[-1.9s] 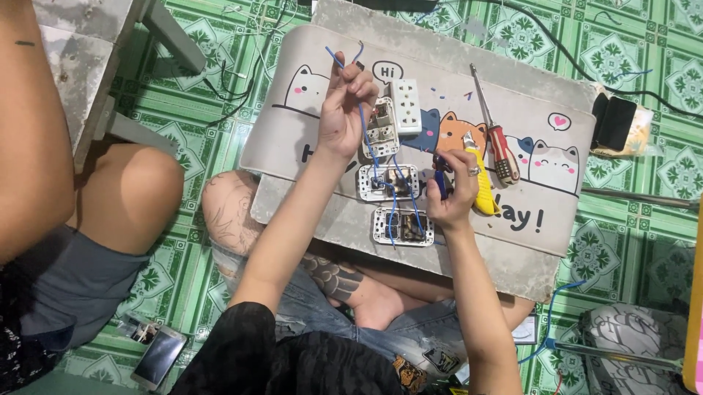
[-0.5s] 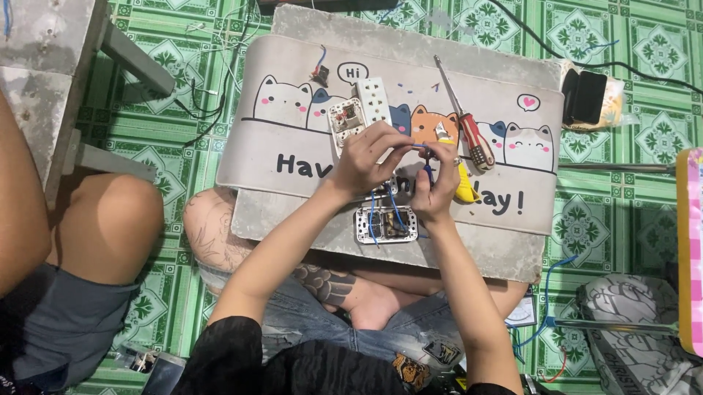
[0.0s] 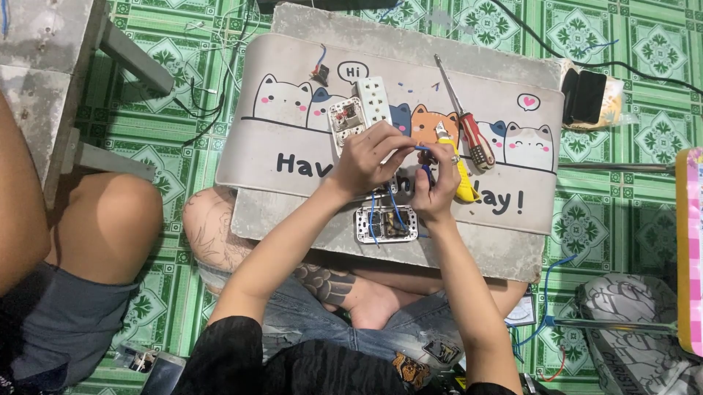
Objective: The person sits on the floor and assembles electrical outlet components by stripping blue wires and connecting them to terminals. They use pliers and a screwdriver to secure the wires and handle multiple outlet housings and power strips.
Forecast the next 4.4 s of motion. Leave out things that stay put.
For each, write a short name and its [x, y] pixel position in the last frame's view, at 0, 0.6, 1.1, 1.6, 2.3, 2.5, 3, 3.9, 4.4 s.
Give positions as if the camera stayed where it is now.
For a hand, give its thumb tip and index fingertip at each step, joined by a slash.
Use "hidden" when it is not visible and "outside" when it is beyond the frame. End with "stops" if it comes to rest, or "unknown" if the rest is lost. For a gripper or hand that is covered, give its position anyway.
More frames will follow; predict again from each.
short blue wire: [415, 147] [415, 147] [417, 149] [423, 142] [421, 147] [421, 147] [420, 149] [374, 143] [421, 148]
blue-handled pliers: [428, 169] [427, 168] [426, 166] [445, 163] [432, 163] stops
right hand: [417, 168]/[420, 142] [418, 169]/[419, 149] [420, 167]/[417, 155] [441, 165]/[432, 148] [424, 162]/[422, 149] stops

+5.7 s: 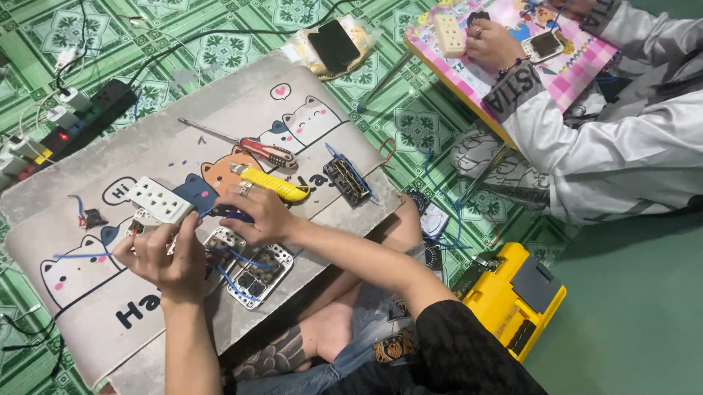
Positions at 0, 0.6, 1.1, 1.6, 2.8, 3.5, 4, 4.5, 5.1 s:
short blue wire: [137, 246] [152, 240] [152, 237] [198, 218] [204, 225] [202, 226] [203, 227] [204, 232] [165, 257]
blue-handled pliers: [231, 214] [233, 218] [232, 214] [230, 216] [236, 221] [236, 220] [240, 219] [238, 221] [245, 222]
left hand: [181, 210]/[195, 212] [193, 224]/[195, 218] [192, 214]/[189, 215] [178, 212]/[191, 216] [196, 221]/[195, 229] [195, 227]/[195, 228] [197, 228]/[197, 226] [199, 233]/[197, 228] [200, 237]/[200, 234]
right hand: [221, 222]/[217, 206] [221, 226]/[217, 208] [222, 221]/[218, 205] [218, 222]/[215, 205] [224, 233]/[217, 214] [225, 232]/[215, 211] [229, 229]/[217, 212] [231, 235]/[221, 216] [236, 235]/[225, 215]

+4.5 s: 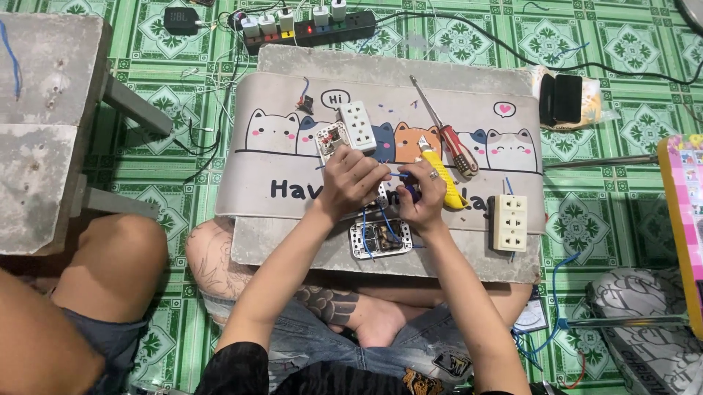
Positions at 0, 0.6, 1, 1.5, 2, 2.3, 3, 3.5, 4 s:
short blue wire: [391, 173] [355, 168] [354, 162] [356, 165] [352, 167] [353, 165] [377, 176] [360, 163] [369, 163]
left hand: [391, 172]/[386, 166] [392, 176]/[386, 172] [389, 163]/[389, 164] [390, 164]/[387, 166] [390, 172]/[382, 170] [392, 172]/[388, 163] [394, 166]/[365, 184] [386, 156]/[369, 151] [373, 142]/[387, 133]
right hand: [399, 190]/[398, 169] [399, 193]/[399, 171] [400, 187]/[400, 164] [398, 189]/[399, 166] [396, 190]/[397, 168] [397, 186]/[399, 168] [400, 183]/[391, 183] [389, 173]/[402, 155] [401, 170]/[405, 157]

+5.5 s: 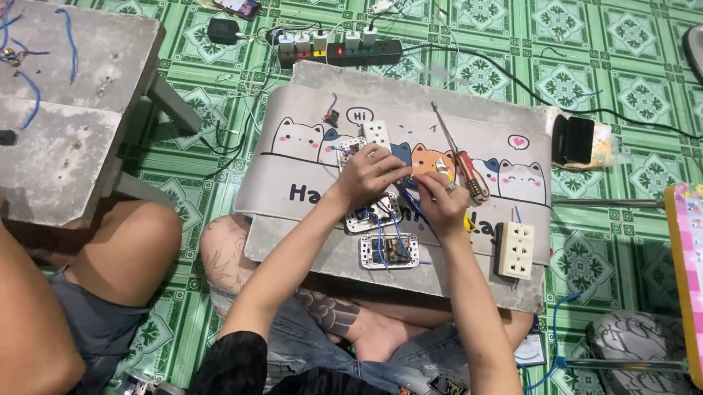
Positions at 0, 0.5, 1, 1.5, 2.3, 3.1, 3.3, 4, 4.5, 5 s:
short blue wire: [379, 168] [373, 164] [376, 160] [378, 168] [375, 167] [376, 171] [377, 171] [405, 181] [406, 185] [449, 242]
left hand: [409, 170]/[409, 170] [412, 167]/[410, 169] [411, 169]/[409, 173] [412, 170]/[406, 171] [414, 172]/[404, 173] [410, 170]/[404, 172] [411, 169]/[406, 173] [416, 173]/[405, 170] [319, 222]/[313, 222] [304, 228]/[305, 239]
right hand: [418, 174]/[416, 175] [417, 176]/[417, 173] [419, 180]/[417, 179] [420, 175]/[419, 174] [420, 177]/[420, 175] [422, 175]/[424, 168] [422, 173]/[422, 169] [422, 172]/[423, 172] [431, 175]/[431, 177] [472, 261]/[477, 259]

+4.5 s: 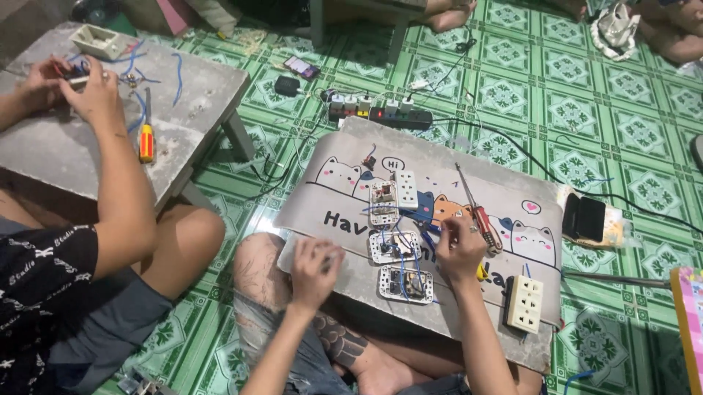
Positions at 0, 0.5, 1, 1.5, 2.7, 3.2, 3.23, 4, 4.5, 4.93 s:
short blue wire: [423, 227] [458, 288] [456, 277] [459, 276] [453, 279] [449, 273] [450, 273] [459, 279] [469, 275] [467, 283]
left hand: [345, 247]/[340, 247] [332, 251]/[331, 260] [336, 263]/[335, 273] [347, 259]/[338, 273] [352, 257]/[340, 273] [353, 260]/[340, 274] [354, 260]/[341, 274] [375, 259]/[357, 266] [371, 280]/[358, 288] [397, 297]/[395, 299]
right hand: [445, 221]/[445, 222] [480, 308]/[484, 307] [481, 299]/[484, 299] [484, 295]/[488, 294] [486, 291]/[485, 290] [481, 286]/[480, 286] [481, 286]/[481, 286] [489, 286]/[490, 283] [492, 293]/[494, 292] [489, 294]/[493, 291]

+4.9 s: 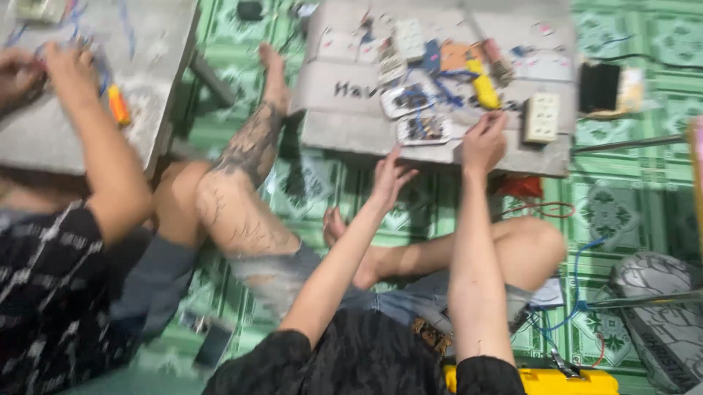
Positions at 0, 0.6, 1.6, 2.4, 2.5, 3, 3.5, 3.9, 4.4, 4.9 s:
short blue wire: [461, 116] [457, 108] [436, 127] [475, 110] [462, 89] [407, 79] [389, 82] [402, 81] [408, 79] [401, 77]
left hand: [397, 150]/[397, 159] [386, 145]/[388, 152] [364, 180]/[368, 187] [377, 170]/[371, 185] [380, 115]/[377, 123] [380, 71]/[384, 64] [382, 84]/[382, 83] [351, 97]/[349, 94] [329, 106]/[330, 119] [395, 79]/[392, 69]
right hand: [484, 119]/[488, 116] [483, 118]/[486, 115] [465, 134]/[465, 132] [503, 101]/[500, 97] [507, 73]/[501, 70] [435, 72]/[434, 73] [416, 74]/[415, 73] [421, 68]/[421, 68] [425, 63]/[424, 64] [422, 71]/[421, 74]

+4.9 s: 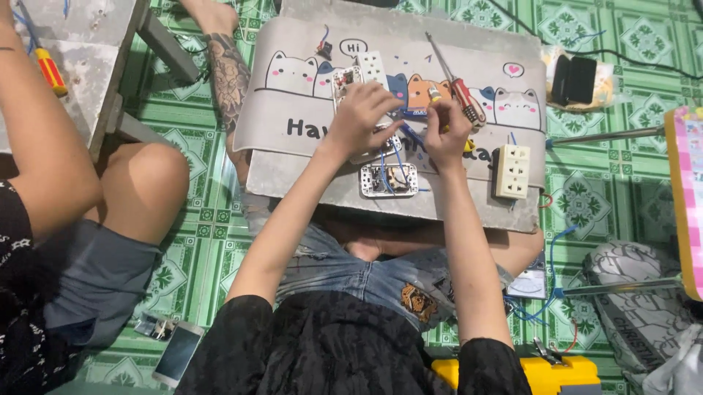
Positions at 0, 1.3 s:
right hand: [430, 105]/[429, 107] [419, 122]/[417, 123]

